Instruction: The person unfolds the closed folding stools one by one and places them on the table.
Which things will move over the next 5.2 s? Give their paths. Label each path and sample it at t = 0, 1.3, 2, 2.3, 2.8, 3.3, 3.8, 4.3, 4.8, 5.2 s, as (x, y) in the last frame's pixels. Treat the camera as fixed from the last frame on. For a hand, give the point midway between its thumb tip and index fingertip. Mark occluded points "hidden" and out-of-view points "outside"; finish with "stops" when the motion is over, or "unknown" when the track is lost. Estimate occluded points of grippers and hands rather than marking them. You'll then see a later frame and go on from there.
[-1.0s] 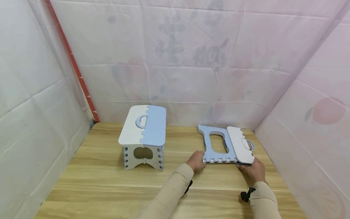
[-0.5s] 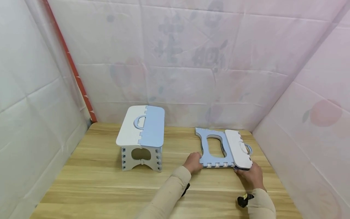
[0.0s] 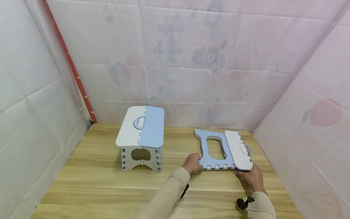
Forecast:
blue and white folding stool: (224, 150) (227, 148) (227, 147) (227, 146) (227, 145) (226, 143) (224, 142) (221, 140) (219, 140) (217, 139)
left hand: (206, 168) (209, 167) (213, 168) (215, 169) (214, 169) (214, 169) (212, 169) (210, 168) stops
right hand: (249, 172) (257, 168) (258, 165) (257, 163) (258, 163) (258, 160) (254, 158) (249, 155) (246, 154) (241, 152)

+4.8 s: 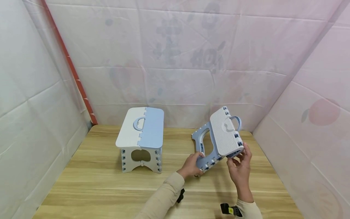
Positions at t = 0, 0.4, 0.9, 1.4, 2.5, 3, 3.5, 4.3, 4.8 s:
blue and white folding stool: (218, 140) (216, 140) (211, 139) (208, 138) (204, 137) stops
right hand: (245, 153) (239, 151) (233, 150) (228, 148) (219, 146) (220, 150) (217, 156) (213, 162) (208, 163)

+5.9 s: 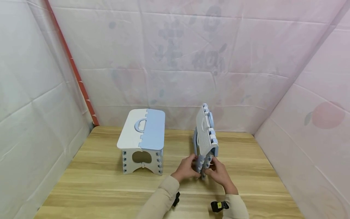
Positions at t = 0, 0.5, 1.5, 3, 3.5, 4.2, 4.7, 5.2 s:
left hand: (206, 170) (205, 170) (202, 170) (196, 168) (195, 167) (195, 166) (195, 167) (198, 159)
right hand: (212, 167) (217, 168) (222, 168) (225, 166) (226, 165) (226, 164) (225, 165) (232, 160)

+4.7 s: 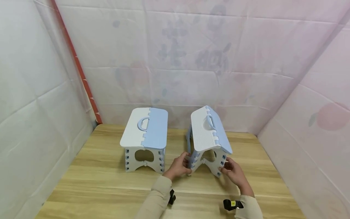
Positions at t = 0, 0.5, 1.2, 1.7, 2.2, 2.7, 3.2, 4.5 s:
left hand: (197, 167) (200, 158) (203, 149) (211, 146) (216, 148) stops
right hand: (227, 165) (234, 160) (237, 152) (231, 146) (226, 144) (225, 144) (226, 145) (224, 147)

